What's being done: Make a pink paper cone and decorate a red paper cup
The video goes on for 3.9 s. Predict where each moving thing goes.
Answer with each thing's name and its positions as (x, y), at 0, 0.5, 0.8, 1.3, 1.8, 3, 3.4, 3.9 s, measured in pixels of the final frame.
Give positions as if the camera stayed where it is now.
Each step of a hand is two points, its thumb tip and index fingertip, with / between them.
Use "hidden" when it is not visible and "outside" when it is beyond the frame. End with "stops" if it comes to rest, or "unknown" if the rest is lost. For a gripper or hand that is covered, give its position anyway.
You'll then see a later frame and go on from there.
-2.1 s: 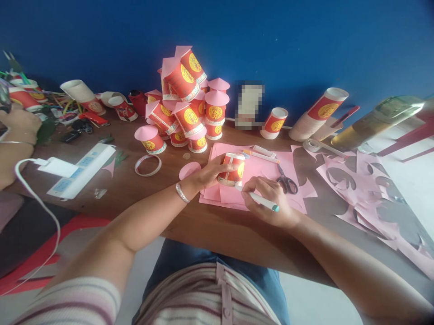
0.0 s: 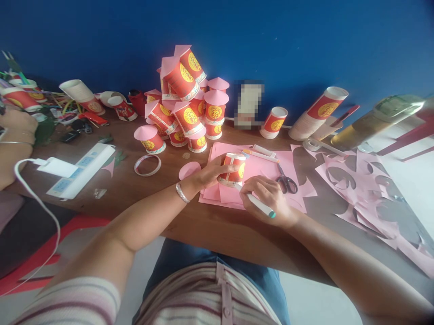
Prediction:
left hand: (239, 167)/(245, 161) (235, 162)/(242, 158) (233, 158)/(240, 153) (239, 164)/(246, 159) (235, 158)/(243, 158) (239, 163)/(242, 162) stops
right hand: (246, 192)/(243, 197) (245, 199)/(243, 204) (246, 197)/(243, 201) (241, 202)/(240, 207) (242, 199)/(240, 201) (248, 191)/(248, 197) stops

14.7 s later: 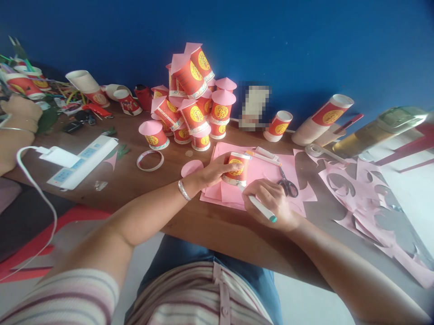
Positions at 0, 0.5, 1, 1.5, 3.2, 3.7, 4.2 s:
white marker with green end: (260, 207) (259, 206) (267, 207) (266, 183) (256, 193) (253, 195) (271, 215)
left hand: (244, 167)/(247, 162) (244, 167)/(247, 161) (244, 167)/(247, 161) (242, 163)/(243, 158) (240, 160)/(248, 159) (234, 164)/(239, 155) (239, 163)/(245, 155)
right hand: (248, 196)/(246, 200) (246, 194)/(245, 199) (249, 192)/(248, 197) (259, 176)/(254, 172) (262, 186)/(245, 180) (259, 189)/(241, 181) (253, 198)/(245, 190)

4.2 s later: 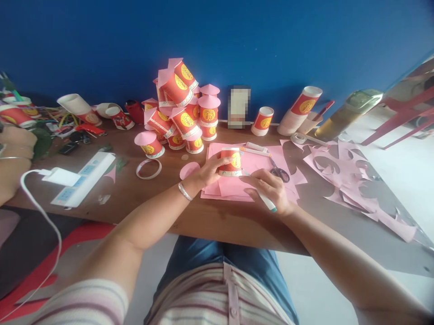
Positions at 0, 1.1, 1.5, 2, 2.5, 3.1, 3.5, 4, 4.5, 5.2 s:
left hand: (231, 158)/(236, 150) (236, 161)/(240, 157) (236, 160)/(239, 156) (235, 160)/(239, 156) (238, 162)/(243, 159) (239, 162)/(243, 157) (240, 164)/(242, 158) (241, 165)/(242, 158) (240, 165)/(242, 157) (237, 159)/(239, 159)
right hand: (247, 186)/(239, 180) (244, 186)/(241, 187) (244, 184)/(242, 186) (245, 185)/(243, 187) (246, 185)/(244, 189) (245, 186)/(244, 188) (246, 185)/(244, 188) (245, 186)/(243, 189) (246, 187)/(245, 191) (243, 191)/(242, 194)

